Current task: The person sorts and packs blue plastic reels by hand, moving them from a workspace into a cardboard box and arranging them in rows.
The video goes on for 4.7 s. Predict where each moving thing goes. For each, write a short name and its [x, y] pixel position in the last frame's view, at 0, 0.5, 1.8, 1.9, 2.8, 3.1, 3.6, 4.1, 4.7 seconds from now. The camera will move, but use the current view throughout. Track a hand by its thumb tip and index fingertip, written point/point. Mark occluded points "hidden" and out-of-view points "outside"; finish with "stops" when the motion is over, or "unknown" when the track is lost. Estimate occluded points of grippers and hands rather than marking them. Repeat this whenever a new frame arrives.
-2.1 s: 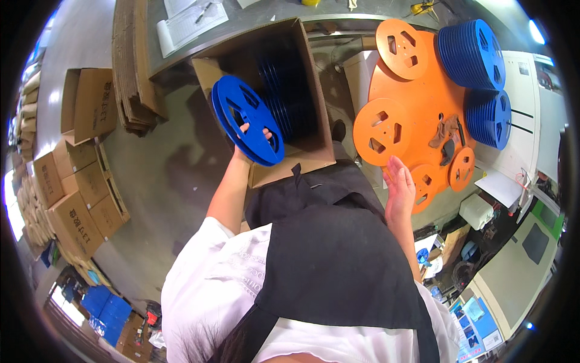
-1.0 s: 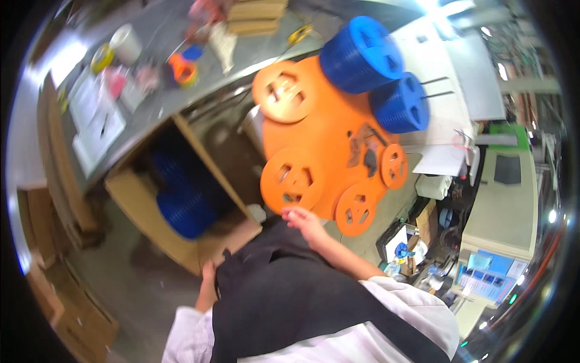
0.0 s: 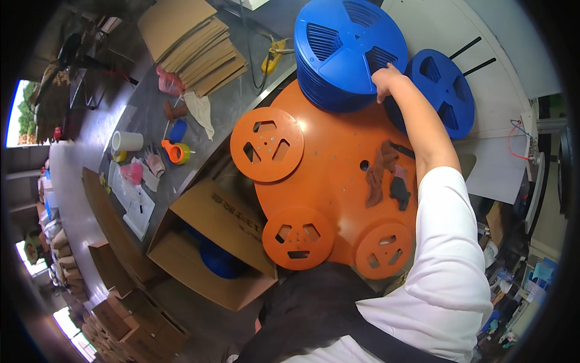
bunch of blue plastic reels: [351, 49] [349, 49] [264, 254] [247, 269] [216, 293] [222, 292] [221, 309] [238, 300] [249, 291]
blue plastic reel: hidden hidden hidden hidden [206, 302] [212, 299] [199, 315] [167, 315] [181, 299]
blue plastic reel: hidden hidden hidden hidden hidden hidden hidden [220, 309] [234, 297]
left hand: [265, 308]/[264, 302] [264, 303]/[263, 298] [262, 295]/[261, 287] [257, 295]/[256, 287] [222, 332]/[195, 321] [194, 304]/[176, 295] [221, 326]/[196, 302] [174, 327]/[180, 319] [187, 311]/[190, 298]
right hand: [383, 102]/[381, 89] [372, 100]/[369, 95] [280, 310]/[282, 290] [260, 307]/[264, 291] [238, 335]/[244, 340] [263, 338]/[256, 339] [231, 348]/[224, 335] [246, 329]/[243, 327] [257, 326]/[255, 324]

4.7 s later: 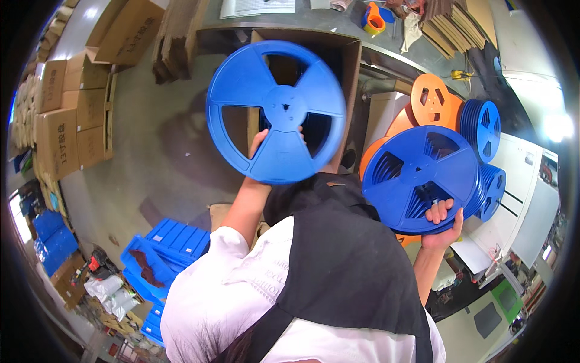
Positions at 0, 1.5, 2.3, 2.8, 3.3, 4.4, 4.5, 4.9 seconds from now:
bunch of blue plastic reels: [422, 178] [420, 149] [428, 157] [414, 171] [433, 163] [476, 212] [481, 215] [459, 191]
blue plastic reel: [418, 172] [420, 148] [405, 145] [306, 113] [273, 142] [259, 142] [262, 142] [249, 140]
left hand: [269, 129]/[294, 121] [276, 130]/[278, 123] [384, 177]/[385, 135] [286, 137]/[325, 135] [251, 170]/[285, 154] [241, 175]/[271, 151] [241, 172]/[270, 148] [233, 168]/[267, 151]
right hand: [461, 209]/[450, 208] [477, 216]/[460, 217] [452, 212]/[426, 195] [453, 190]/[443, 190] [466, 208]/[463, 171] [471, 313]/[491, 304] [473, 311]/[493, 299] [473, 282]/[493, 254]

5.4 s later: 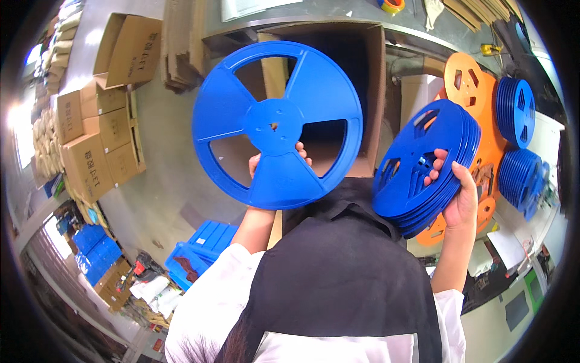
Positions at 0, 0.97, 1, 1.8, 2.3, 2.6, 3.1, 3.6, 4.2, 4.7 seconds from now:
bunch of blue plastic reels: [426, 168] [430, 182] [430, 181] [420, 158] [416, 165] [418, 164] [431, 163] [435, 173] [423, 166] [419, 168]
blue plastic reel: [275, 125] [308, 86] [309, 88] hidden hidden hidden hidden hidden hidden hidden
blue plastic reel: [415, 159] [421, 178] [422, 178] [420, 158] [412, 163] [417, 162] [417, 154] [317, 132] [309, 136] [282, 123]
blue plastic reel: hidden hidden hidden hidden hidden hidden hidden [425, 169] [412, 162] [410, 164]
left hand: [260, 153]/[297, 141] [306, 91]/[312, 92] [303, 94]/[308, 96] [296, 149]/[294, 131] [381, 178]/[390, 145] [312, 150]/[305, 126] [398, 190]/[394, 142] [298, 156]/[341, 146] [292, 160]/[329, 147] [284, 138]/[297, 126]
right hand: [457, 163]/[443, 153] [453, 213]/[441, 209] [455, 213]/[442, 210] [485, 223]/[466, 228] [483, 224]/[462, 229] [482, 222]/[463, 227] [476, 224]/[446, 219] [462, 177]/[447, 177] [456, 179]/[438, 181] [454, 183]/[436, 184]

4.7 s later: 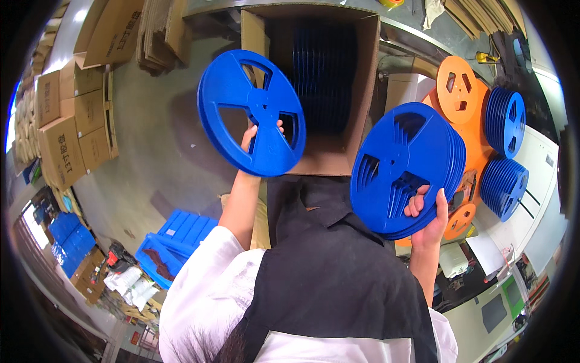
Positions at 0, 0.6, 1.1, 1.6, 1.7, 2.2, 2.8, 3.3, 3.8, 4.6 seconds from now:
bunch of blue plastic reels: [406, 170] [402, 172] [407, 154] [388, 156] [389, 157] [408, 171] [414, 165] [414, 162] [425, 166] [406, 173]
blue plastic reel: [256, 111] [282, 78] hidden hidden hidden hidden hidden hidden hidden hidden
blue plastic reel: [396, 165] [392, 169] [407, 153] [387, 156] [388, 157] [402, 168] [402, 155] [388, 142] [356, 117] [267, 122]
left hand: [256, 127]/[272, 115] [280, 83]/[288, 87] [269, 142]/[269, 137] [264, 156]/[257, 136] [286, 160]/[276, 132] [310, 134]/[300, 113] [383, 193]/[378, 138] [373, 182]/[365, 126] [343, 159]/[339, 108] [245, 148]/[289, 137]
right hand: [443, 189]/[423, 189] [437, 199]/[416, 199] [476, 213]/[455, 218] [475, 200]/[454, 214] [476, 199]/[455, 215] [476, 224]/[453, 231] [469, 225]/[436, 221] [465, 219]/[432, 208] [443, 185]/[427, 173] [463, 190]/[439, 181]

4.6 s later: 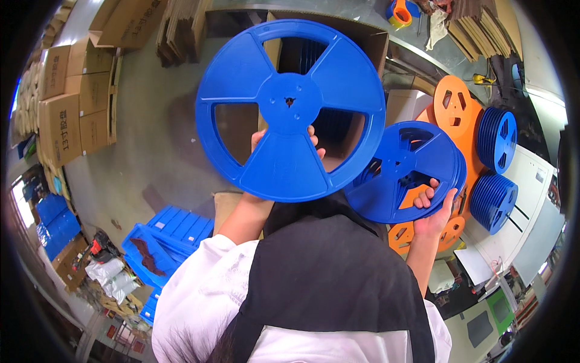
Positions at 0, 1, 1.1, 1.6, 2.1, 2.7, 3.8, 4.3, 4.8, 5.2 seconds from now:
bunch of blue plastic reels: [404, 171] [407, 167] [405, 168] [407, 171] [398, 161] [404, 155] [398, 165] [405, 156] [400, 165] [404, 161]
blue plastic reel: [290, 106] [281, 91] [283, 82] [292, 78] hidden hidden hidden hidden hidden hidden
blue plastic reel: [399, 166] [396, 164] [394, 165] [395, 167] [396, 159] [383, 143] [294, 117] [284, 102] [279, 74] [286, 65]
left hand: [266, 127]/[308, 122] [282, 97]/[286, 92] [284, 87]/[289, 84] [285, 83]/[288, 86] [271, 128]/[272, 122] [346, 159]/[349, 127] [272, 137]/[318, 126] [277, 111]/[300, 106] [283, 76]/[287, 81] [272, 102]/[272, 107]
right hand: [456, 188]/[434, 179] [437, 194]/[418, 187] [430, 194]/[415, 189] [427, 200]/[418, 193] [452, 211]/[443, 198] [451, 197]/[438, 181] [419, 181]/[408, 181] [441, 178]/[425, 175] [426, 192]/[412, 191] [440, 198]/[423, 191]

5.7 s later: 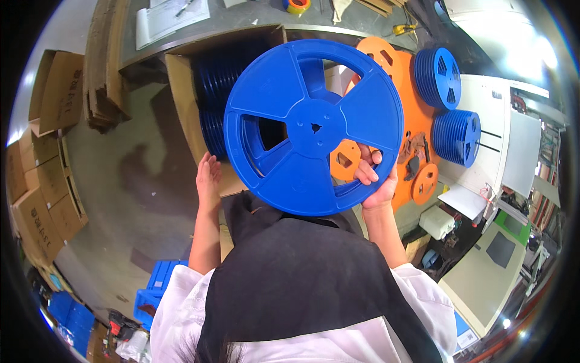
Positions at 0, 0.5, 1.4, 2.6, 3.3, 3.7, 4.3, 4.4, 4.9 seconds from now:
bunch of blue plastic reels: [314, 128] [311, 131] [304, 145] [326, 134] [334, 154] stops
blue plastic reel: [314, 127] [310, 124] [303, 141] [236, 131] [213, 137] stops
left hand: [205, 162]/[207, 154] [210, 154]/[199, 131] [262, 136]/[243, 106] [259, 155]/[262, 131] [199, 157]/[235, 137] [198, 156]/[231, 137] [203, 160]/[232, 140] [202, 158]/[232, 140] [203, 154]/[232, 137]
right hand: [395, 151]/[380, 160] [393, 146]/[377, 153] [392, 157]/[374, 168] [353, 162]/[324, 158] [355, 156]/[346, 161] [354, 153]/[346, 161] [352, 158]/[343, 162] stops

